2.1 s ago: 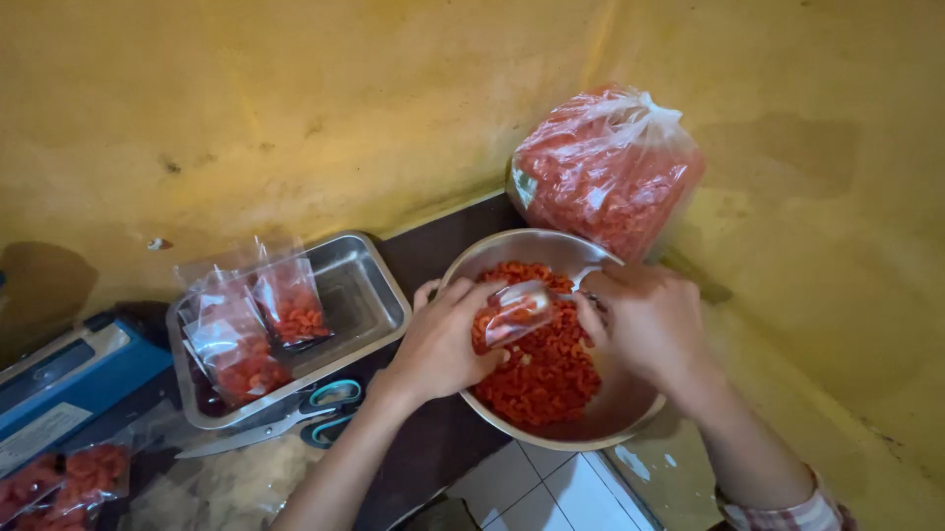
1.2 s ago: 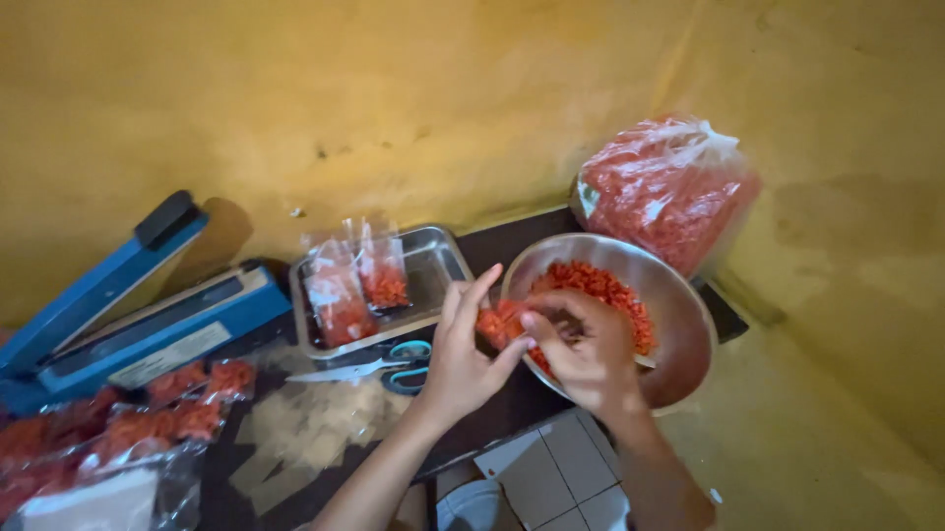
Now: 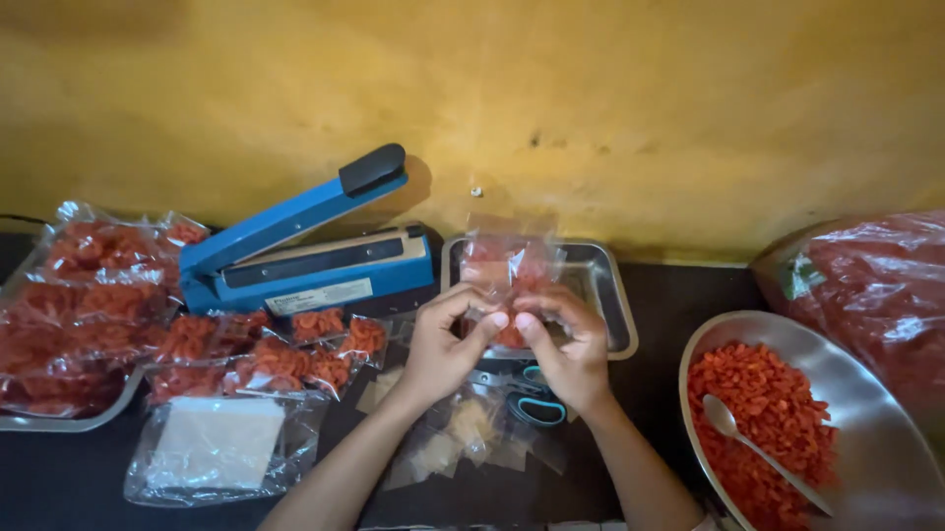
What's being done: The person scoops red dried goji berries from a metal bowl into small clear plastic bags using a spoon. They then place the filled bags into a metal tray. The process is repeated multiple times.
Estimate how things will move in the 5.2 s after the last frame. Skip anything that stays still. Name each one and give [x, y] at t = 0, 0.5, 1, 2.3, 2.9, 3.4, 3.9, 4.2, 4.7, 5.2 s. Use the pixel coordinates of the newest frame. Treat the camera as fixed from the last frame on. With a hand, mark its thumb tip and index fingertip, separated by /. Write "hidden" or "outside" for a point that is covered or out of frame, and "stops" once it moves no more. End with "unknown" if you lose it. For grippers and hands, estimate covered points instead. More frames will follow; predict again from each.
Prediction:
left hand: [500, 319]/[494, 318] [507, 337]/[507, 320] [506, 340]/[498, 322] [503, 335]/[502, 310] [505, 340]/[502, 319] [504, 337]/[494, 301] [497, 336]/[492, 315] [492, 327]/[490, 321] [511, 345]/[505, 319] [506, 344]/[503, 328]
right hand: [521, 318]/[522, 307] [523, 324]/[523, 323] [522, 329]/[520, 321] [530, 328]/[522, 316] [531, 328]/[526, 318] [530, 328]/[526, 321] [537, 328]/[533, 315] [535, 326]/[532, 311] [531, 335]/[533, 316] [532, 337]/[532, 321]

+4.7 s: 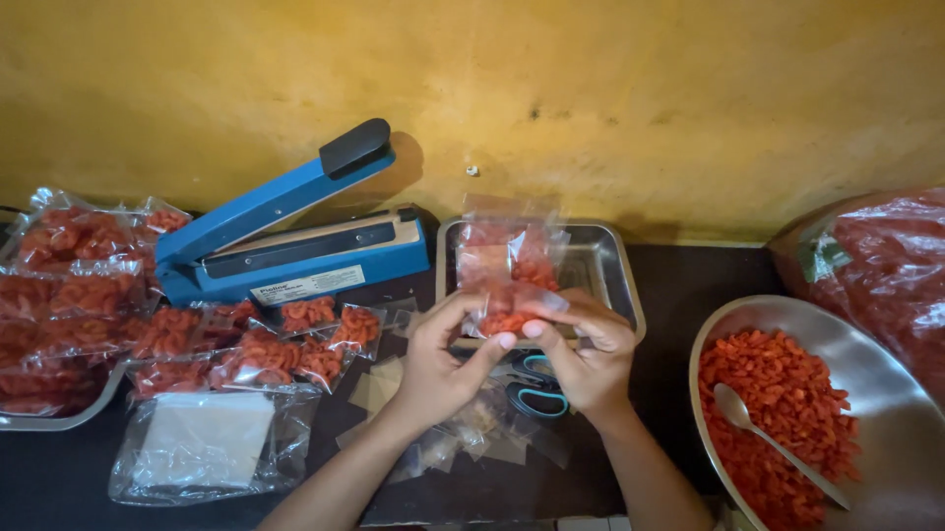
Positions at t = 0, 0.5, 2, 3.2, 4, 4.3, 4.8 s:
left hand: [510, 337]/[503, 310] [504, 336]/[500, 319] [501, 334]/[504, 314] [507, 332]/[499, 304] [481, 313]/[468, 309] [483, 319]/[473, 321] [481, 317]/[474, 282]
right hand: [530, 325]/[533, 305] [532, 328]/[532, 310] [523, 331]/[516, 320] [531, 319]/[528, 310] [537, 318]/[540, 314] [536, 324]/[539, 316] [527, 325]/[536, 326]

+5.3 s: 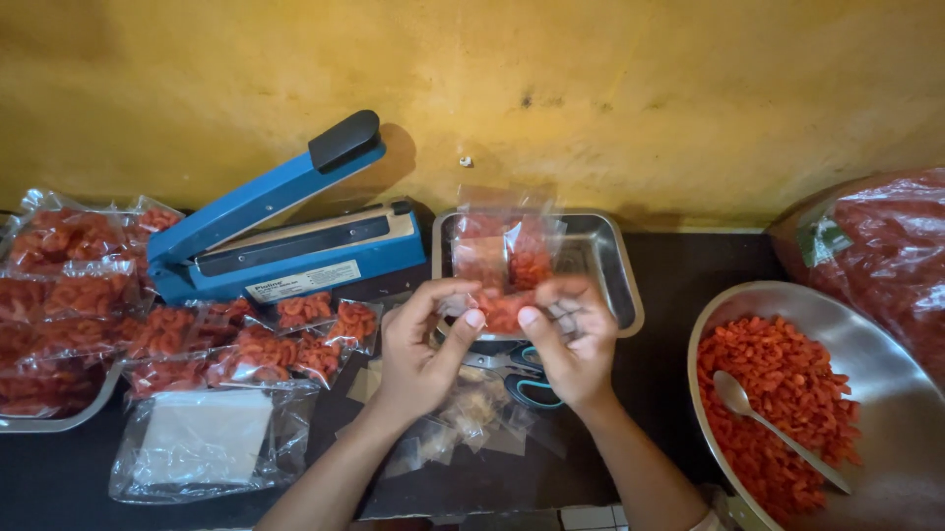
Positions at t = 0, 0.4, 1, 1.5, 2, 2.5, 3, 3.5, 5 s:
small clear bag of goji berries: [501, 308] [492, 303] [502, 295] [500, 296] [497, 298] [499, 297] [501, 306] [508, 291] [502, 302]
left hand: [477, 315]/[475, 287] [470, 319]/[481, 280] [492, 326]/[479, 265] [487, 322]/[478, 274] [492, 325]/[478, 283] [488, 315]/[450, 280] [493, 326]/[481, 292] [500, 333]/[484, 303] [479, 311]/[492, 298]
right hand: [530, 313]/[543, 293] [522, 318]/[521, 313] [518, 314]/[531, 269] [518, 316]/[520, 277] [513, 313]/[517, 274] [509, 326]/[508, 277] [514, 333]/[508, 280] [542, 310]/[535, 302] [529, 307]/[516, 298]

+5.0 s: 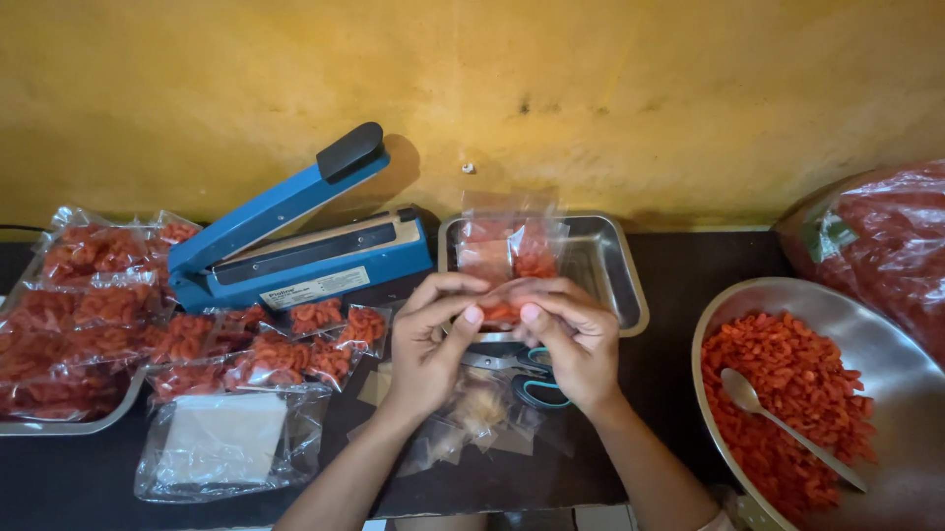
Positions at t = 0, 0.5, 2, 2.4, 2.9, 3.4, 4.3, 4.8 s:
small clear bag of goji berries: [502, 304] [580, 258] [510, 324] [533, 279] [495, 320] [481, 303] [503, 297] [496, 295]
left hand: [479, 313]/[491, 300] [489, 330]/[481, 291] [500, 339]/[498, 310] [466, 323]/[468, 292] [502, 335]/[475, 276] [482, 322]/[465, 283] [479, 316]/[482, 309] [467, 308]/[467, 275]
right hand: [529, 309]/[517, 300] [614, 264]/[605, 265] [543, 320]/[541, 312] [565, 289]/[560, 285] [531, 319]/[523, 307] [519, 320]/[517, 306] [531, 311]/[524, 309] [528, 315]/[520, 310]

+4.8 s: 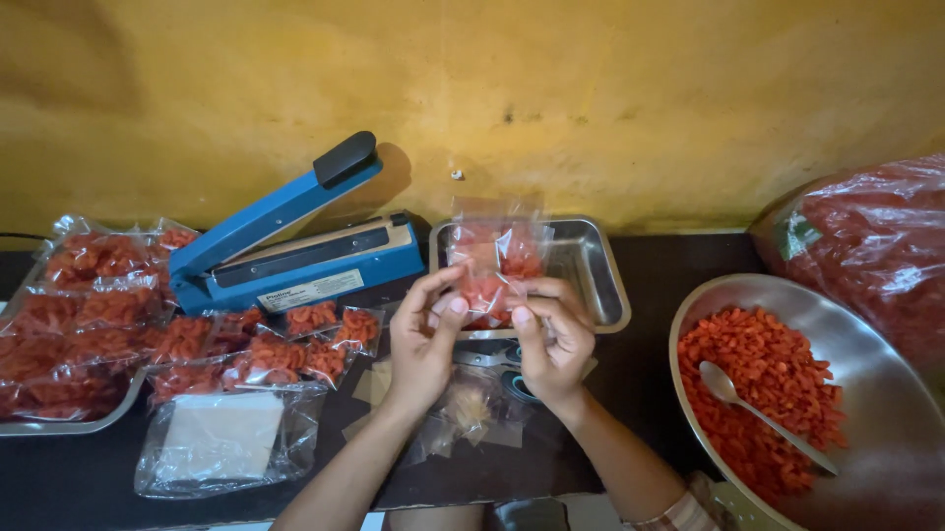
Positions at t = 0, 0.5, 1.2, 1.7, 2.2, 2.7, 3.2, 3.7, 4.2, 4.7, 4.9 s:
left hand: [462, 302]/[461, 271] [462, 303]/[466, 298] [472, 310]/[462, 297] [468, 312]/[465, 297] [470, 315]/[464, 283] [476, 319]/[458, 285] [453, 299]/[457, 298] [455, 295]/[451, 293] [477, 314]/[463, 296] [478, 317]/[468, 301] [489, 326]/[477, 300]
right hand: [518, 307]/[511, 302] [524, 297]/[519, 300] [506, 307]/[516, 280] [516, 304]/[511, 294] [506, 326]/[504, 315] [513, 313]/[514, 291] [509, 314]/[511, 290] [507, 316]/[506, 293] [515, 307]/[513, 289] [542, 297]/[540, 287] [538, 291]/[532, 290]

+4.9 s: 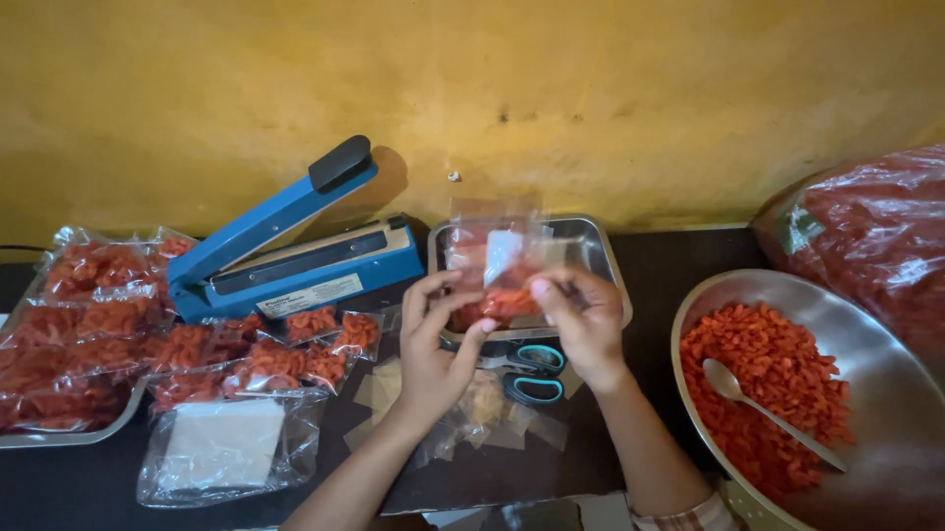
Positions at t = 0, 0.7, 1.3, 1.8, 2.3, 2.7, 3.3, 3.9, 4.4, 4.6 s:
small clear bag of goji berries: [506, 283] [527, 275] [527, 269] [527, 270] [527, 269] [528, 269] [526, 261] [522, 263] [522, 277] [516, 275]
left hand: [489, 324]/[476, 299] [529, 378]/[524, 348] [532, 379]/[523, 348] [530, 376]/[521, 347] [531, 377]/[523, 351] [533, 378]/[523, 353] [530, 370]/[523, 353] [528, 374]/[525, 344] [527, 375]/[519, 368] [511, 380]/[504, 371]
right hand: [539, 288]/[533, 287] [538, 293]/[553, 270] [519, 305]/[553, 250] [521, 303]/[556, 256] [521, 302]/[551, 255] [521, 306]/[558, 257] [524, 297]/[552, 255] [519, 302]/[554, 247] [538, 267]/[556, 244] [533, 277]/[539, 266]

